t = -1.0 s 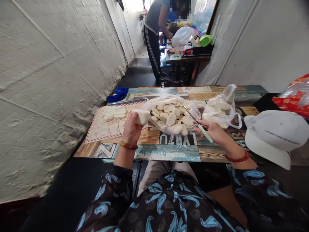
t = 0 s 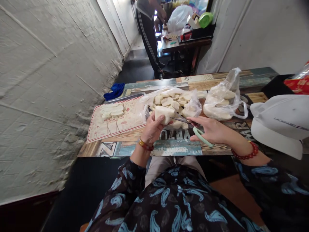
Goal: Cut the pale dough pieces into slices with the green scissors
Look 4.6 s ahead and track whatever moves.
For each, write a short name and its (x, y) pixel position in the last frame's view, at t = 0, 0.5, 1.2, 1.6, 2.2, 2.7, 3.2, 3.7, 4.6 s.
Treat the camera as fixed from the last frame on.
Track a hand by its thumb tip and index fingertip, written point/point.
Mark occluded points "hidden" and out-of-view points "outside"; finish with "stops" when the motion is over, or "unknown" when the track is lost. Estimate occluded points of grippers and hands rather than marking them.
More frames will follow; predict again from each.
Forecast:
pale dough piece: (164, 115) (167, 113) (168, 112) stops
left hand: (165, 116)/(165, 109) (167, 113)/(168, 108) (170, 113)/(169, 108) (172, 113)/(171, 110) (172, 113)/(173, 110) (173, 114)/(175, 111) (171, 115)/(173, 112) (169, 113)/(171, 113) (166, 112)/(169, 112)
right hand: (190, 139)/(186, 120) (189, 135)/(185, 116) (190, 135)/(185, 117) (191, 131)/(188, 123) (192, 132)/(187, 120) (189, 133)/(184, 121) (188, 130)/(186, 126) (188, 133)/(185, 121) (185, 129)/(183, 122)

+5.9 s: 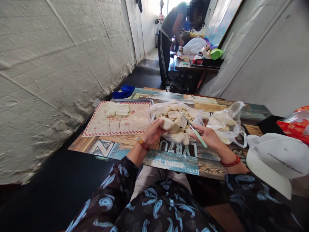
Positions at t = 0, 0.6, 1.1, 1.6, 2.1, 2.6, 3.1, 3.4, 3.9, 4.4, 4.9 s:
green-handled scissors: (194, 130) (195, 143) (193, 140) (191, 139) (191, 138) (190, 138) (192, 138) (192, 139) (192, 139) (190, 137) (189, 136)
pale dough piece: (167, 123) (170, 124) (170, 123) (171, 123) (170, 124) (172, 125) (173, 124) (172, 124) (173, 124) (176, 125) (173, 124)
left hand: (165, 119)/(166, 119) (171, 126)/(171, 120) (171, 126)/(171, 119) (172, 126)/(171, 120) (170, 126)/(171, 121) (173, 127)/(175, 125) (174, 126)/(176, 124) (174, 126)/(176, 123) (170, 123)/(171, 124) (174, 125)/(175, 125) (172, 123)/(172, 126)
right hand: (189, 135)/(189, 128) (192, 152)/(189, 136) (189, 150)/(187, 135) (187, 151)/(184, 135) (187, 148)/(185, 139) (186, 149)/(183, 134) (186, 144)/(184, 138) (186, 144)/(184, 140) (188, 147)/(185, 135) (185, 146)/(184, 133) (184, 140)/(183, 133)

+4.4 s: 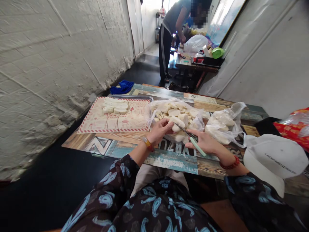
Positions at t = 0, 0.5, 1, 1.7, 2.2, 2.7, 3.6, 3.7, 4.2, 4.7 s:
green-handled scissors: (191, 137) (190, 135) (188, 135) (186, 135) (184, 130) (188, 130) (190, 138) stops
pale dough piece: (177, 124) (174, 124) (171, 124) (171, 124) (169, 124) (168, 119) (173, 117) stops
left hand: (175, 124)/(175, 124) (173, 122)/(173, 125) (170, 122)/(169, 123) (170, 122)/(170, 122) (169, 121)/(169, 123) (168, 120)/(168, 117) (174, 123)/(169, 118) (173, 124)/(169, 118) (172, 123)/(169, 121) (173, 124)/(168, 122)
right hand: (185, 145)/(184, 132) (185, 140)/(183, 133) (184, 141)/(182, 134) (181, 142)/(180, 133) (179, 135)/(177, 130) (184, 136)/(183, 129) (185, 148)/(184, 133) (184, 148)/(184, 134) (184, 147)/(183, 134) (183, 146)/(183, 134)

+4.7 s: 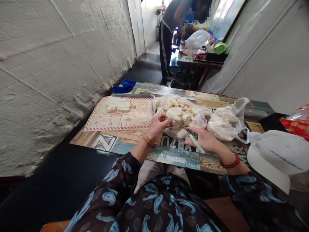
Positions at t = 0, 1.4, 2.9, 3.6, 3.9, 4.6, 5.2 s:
green-handled scissors: (190, 133) (191, 134) (188, 132) (187, 131) (188, 132) (187, 126) (187, 118)
left hand: (174, 120)/(169, 119) (175, 119)/(170, 120) (176, 121)/(171, 123) (174, 121)/(170, 121) (173, 121)/(168, 121) (169, 121)/(167, 121) (165, 113)/(165, 111)
right hand: (184, 142)/(184, 130) (185, 137)/(183, 132) (183, 136)/(181, 132) (182, 137)/(180, 131) (183, 138)/(182, 132) (180, 133)/(183, 133) (180, 121)/(180, 117)

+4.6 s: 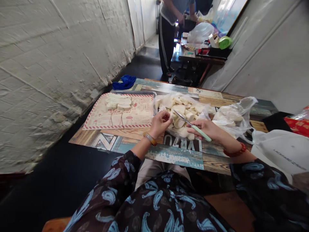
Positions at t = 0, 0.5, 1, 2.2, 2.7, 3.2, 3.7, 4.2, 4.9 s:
green-handled scissors: (192, 126) (192, 117) (223, 123) (214, 105) (244, 101) (232, 124) (211, 119) (215, 112) (228, 111)
large plastic bag of dough slices: (182, 114) (180, 115) (188, 118) (186, 111) (189, 110) (195, 110) (185, 110) (186, 110) (192, 111)
left hand: (172, 120)/(170, 120) (169, 112)/(169, 109) (166, 111)/(164, 106) (188, 124)/(196, 114) (197, 134)/(201, 131) (191, 122)/(195, 121) (179, 105)/(180, 98) (186, 112)/(190, 106) (189, 107)/(191, 104)
right hand: (186, 133)/(187, 133) (185, 121)/(184, 116) (214, 123)/(212, 117) (209, 107)/(210, 103) (231, 99)/(237, 93) (224, 128)/(225, 114) (208, 122)/(211, 116) (208, 119)/(213, 112) (226, 114)/(228, 106)

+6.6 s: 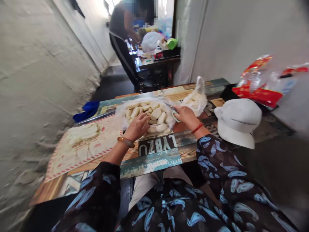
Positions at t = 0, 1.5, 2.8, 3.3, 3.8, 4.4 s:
green-handled scissors: (175, 113) (206, 111) (204, 112) (201, 116) (204, 119) (209, 119)
small plastic bag of dough pieces: (195, 101) (193, 109) (193, 115) (189, 118) (190, 120) (192, 122)
left hand: (150, 125)/(153, 118) (206, 129)/(205, 127) (191, 129)/(191, 119) (193, 132)/(187, 121) (188, 133)/(186, 120) (187, 114)/(190, 112)
right hand: (176, 114)/(174, 108) (203, 109)/(205, 103) (204, 116)/(207, 109) (201, 118)/(204, 109) (203, 124)/(206, 114) (206, 123)/(207, 116)

